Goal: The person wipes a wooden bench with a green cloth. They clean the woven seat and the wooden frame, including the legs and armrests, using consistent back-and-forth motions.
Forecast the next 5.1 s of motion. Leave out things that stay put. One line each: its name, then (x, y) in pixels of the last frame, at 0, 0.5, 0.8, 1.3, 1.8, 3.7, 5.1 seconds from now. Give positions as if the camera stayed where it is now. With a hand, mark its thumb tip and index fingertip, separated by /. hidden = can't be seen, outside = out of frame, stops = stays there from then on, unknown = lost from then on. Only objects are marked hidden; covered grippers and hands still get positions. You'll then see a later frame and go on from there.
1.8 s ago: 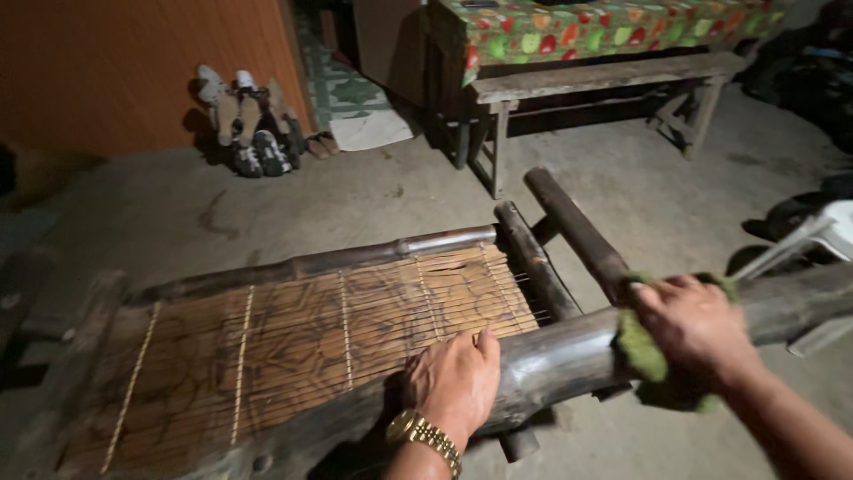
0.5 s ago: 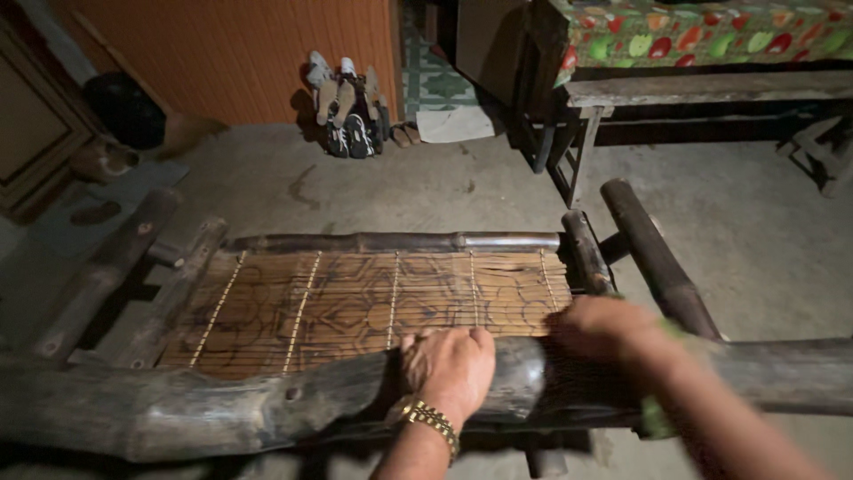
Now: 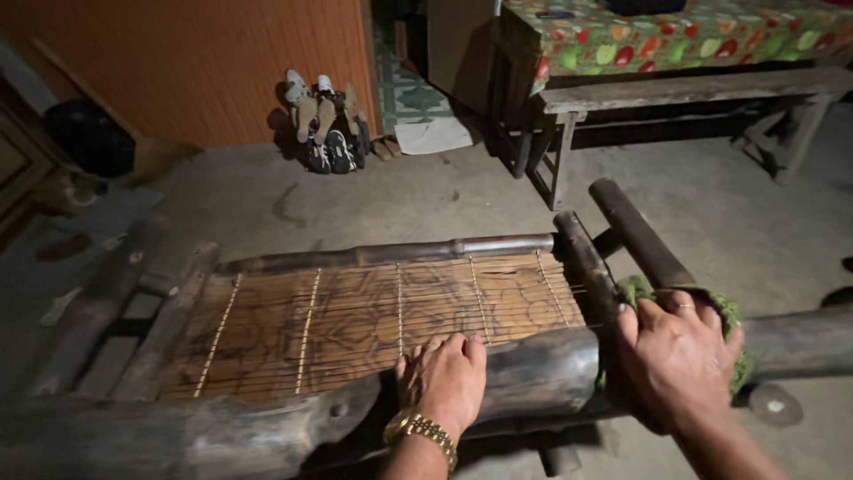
green cloth: (693, 327) (520, 352) (531, 346) (426, 392) (538, 364) hidden (742, 353)
left hand: (476, 335)/(465, 345) (401, 357)/(395, 368) (366, 374)/(358, 381) (310, 383)/(290, 400) (274, 387)/(267, 404) (270, 389)/(260, 418) (531, 356)/(491, 338)
right hand: (621, 313)/(636, 317) (458, 372)/(466, 342) (472, 341)/(485, 329) (355, 389)/(364, 381) (482, 375)/(487, 365) unknown

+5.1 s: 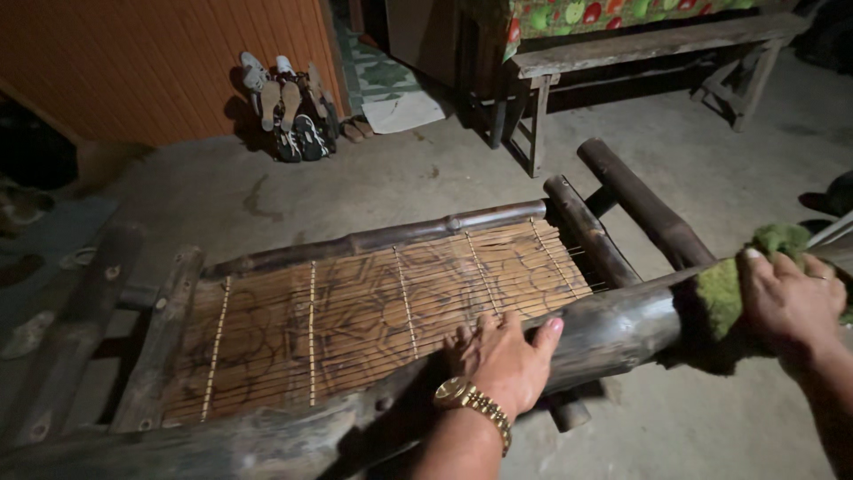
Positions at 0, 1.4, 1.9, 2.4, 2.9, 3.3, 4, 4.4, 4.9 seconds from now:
green cloth: (740, 291) (761, 283) outside (779, 277) (795, 274) (821, 273) (816, 275) (731, 287) (752, 302)
left hand: (556, 321)/(506, 309) (727, 253)/(686, 278) (762, 253)/(704, 268) (753, 249)/(718, 265) (754, 247)/(722, 272) (740, 250)/(712, 266) (675, 256)/(651, 294) (606, 269)/(600, 308) (584, 276)/(586, 320)
right hand: (738, 267)/(748, 263) (737, 266)/(734, 258) (847, 235)/outside (769, 270)/(763, 257) (760, 255)/(747, 259) (795, 237)/(790, 239) (782, 258)/(781, 242) (665, 275)/(664, 266) (731, 250)/(726, 249)

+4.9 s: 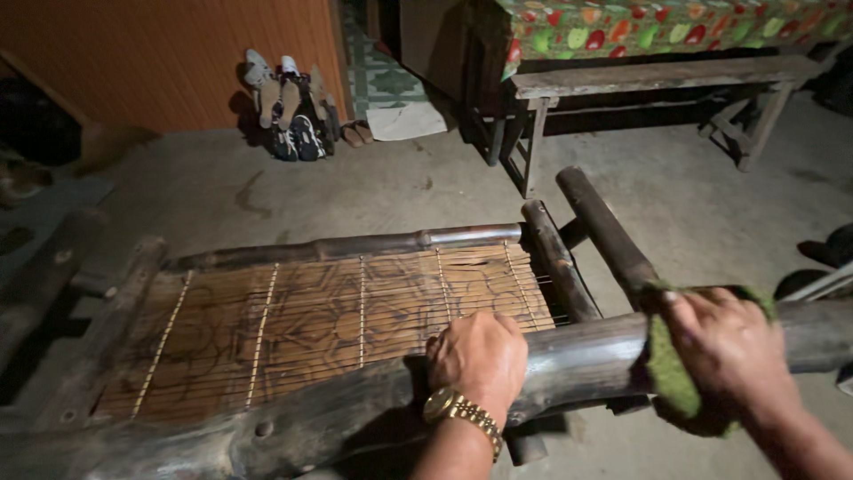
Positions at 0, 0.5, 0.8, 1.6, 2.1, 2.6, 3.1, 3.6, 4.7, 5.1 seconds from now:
green cloth: (686, 357) (618, 353) (608, 357) (647, 329) (702, 346) (696, 330) (722, 344) (740, 349) (781, 355) (846, 337)
left hand: (500, 314)/(502, 360) (499, 314)/(495, 343) (499, 315)/(493, 337) (518, 314)/(508, 345) (595, 316)/(564, 334) (663, 327)/(636, 291) (686, 334)/(641, 317) (692, 331)/(643, 323) (736, 307)/(691, 315) (790, 309)/(720, 305)
right hand: (668, 299)/(670, 295) (544, 315)/(550, 315) (543, 316)/(550, 312) (627, 306)/(637, 299) (693, 293)/(701, 285) (684, 300)/(690, 288) (701, 311)/(713, 304) (723, 324)/(732, 312) (742, 313)/(815, 311) (817, 303)/outside

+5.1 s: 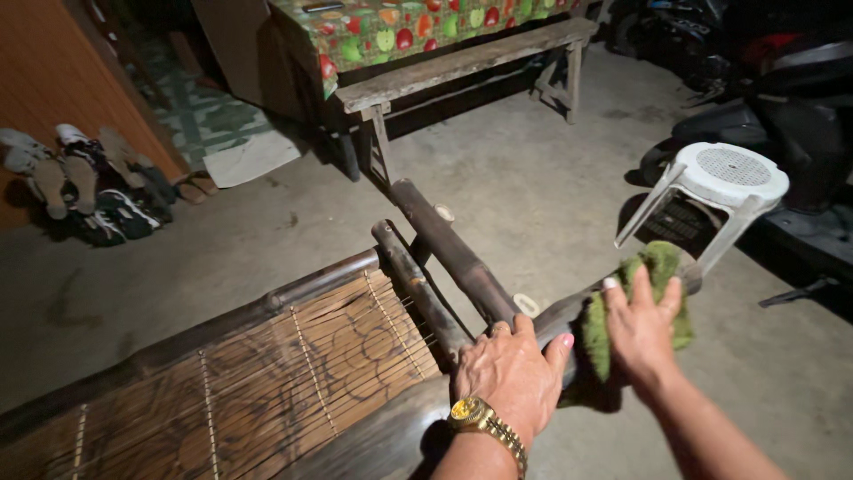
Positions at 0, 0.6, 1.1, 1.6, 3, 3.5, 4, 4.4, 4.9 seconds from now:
green cloth: (637, 313) (602, 319) (600, 327) (625, 300) (645, 320) (643, 325) (628, 350) (632, 303) (650, 274)
left hand: (564, 335)/(520, 335) (558, 321)/(522, 339) (565, 317)/(531, 342) (568, 313)/(542, 330) (600, 300)/(557, 320) (604, 301)/(559, 319) (604, 302)/(559, 322) (575, 316)/(553, 318) (593, 296)/(555, 317)
right hand: (609, 290)/(638, 268) (588, 299)/(591, 284) (553, 293)/(564, 291) (591, 283)/(599, 265) (673, 276)/(700, 279) (677, 301)/(640, 286) (650, 312)/(618, 300) (618, 290)/(637, 291) (635, 256)/(645, 249)

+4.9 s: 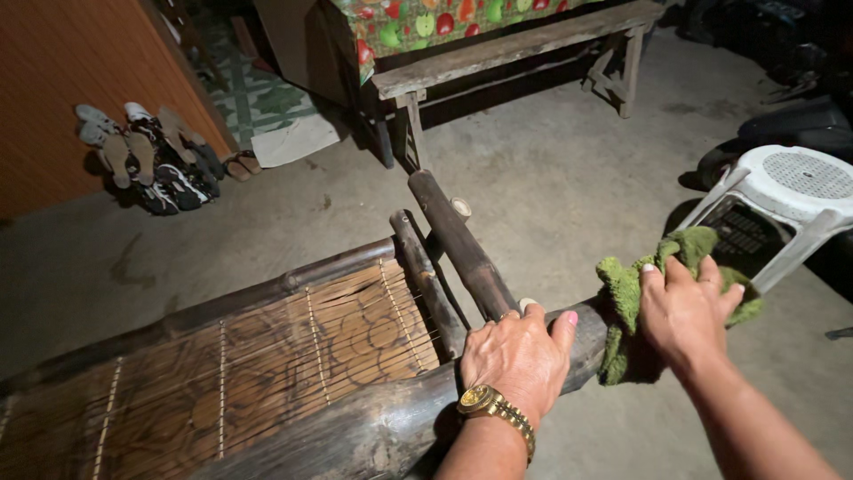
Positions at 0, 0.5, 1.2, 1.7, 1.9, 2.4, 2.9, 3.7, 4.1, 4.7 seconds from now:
green cloth: (660, 293) (594, 327) (572, 335) (672, 322) (672, 328) (702, 316) (710, 305) (661, 298) (629, 299) (631, 295)
left hand: (570, 313)/(531, 330) (553, 297)/(537, 332) (548, 290)/(532, 323) (620, 308)/(581, 320) (644, 298)/(606, 309) (680, 253)/(643, 290) (661, 258)/(653, 276) (574, 283)/(566, 282) (535, 270)/(515, 280) (550, 252)/(500, 271)
right hand: (643, 271)/(660, 264) (585, 316)/(586, 300) (560, 320)/(562, 301) (678, 285)/(683, 276) (691, 272)/(676, 291) (681, 274)/(659, 289) (682, 244)/(655, 266) (622, 280)/(607, 295) (590, 304)/(577, 323) (597, 284)/(558, 304)

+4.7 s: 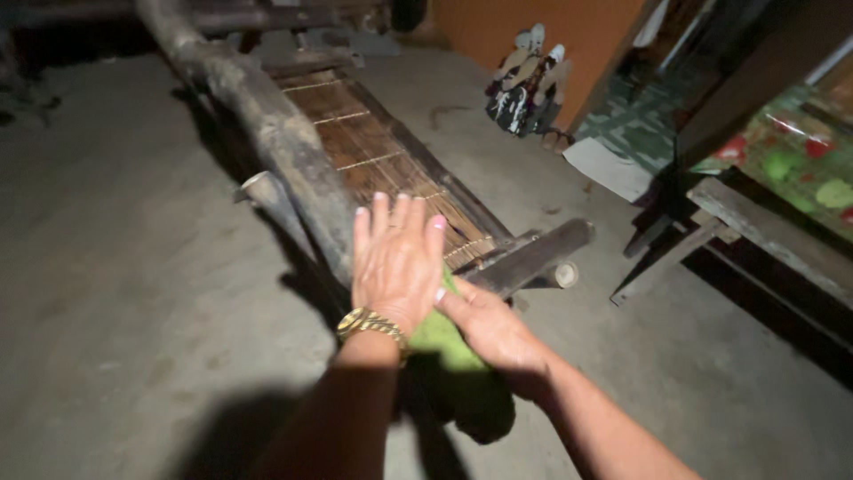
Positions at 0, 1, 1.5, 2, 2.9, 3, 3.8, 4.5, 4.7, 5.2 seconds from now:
green cloth: (456, 357) (425, 304) (424, 291) (464, 291) (457, 302) (459, 297) (426, 243) (397, 206) (391, 199) (354, 168)
left hand: (440, 217)/(416, 195) (398, 211)/(363, 186) (415, 199)/(372, 182) (430, 191)/(378, 184) (416, 212)/(359, 214) (407, 219)/(351, 224) (389, 219)/(348, 225) (385, 208)/(350, 198) (384, 209)/(346, 199) (374, 211)/(342, 211)
right hand: (440, 293)/(423, 282) (406, 278)/(387, 247) (420, 270)/(399, 245) (426, 240)/(396, 212) (420, 257)/(395, 231) (423, 272)/(392, 240) (401, 251)/(368, 218) (380, 202)/(358, 188) (376, 201)/(357, 185) (353, 203)/(326, 193)

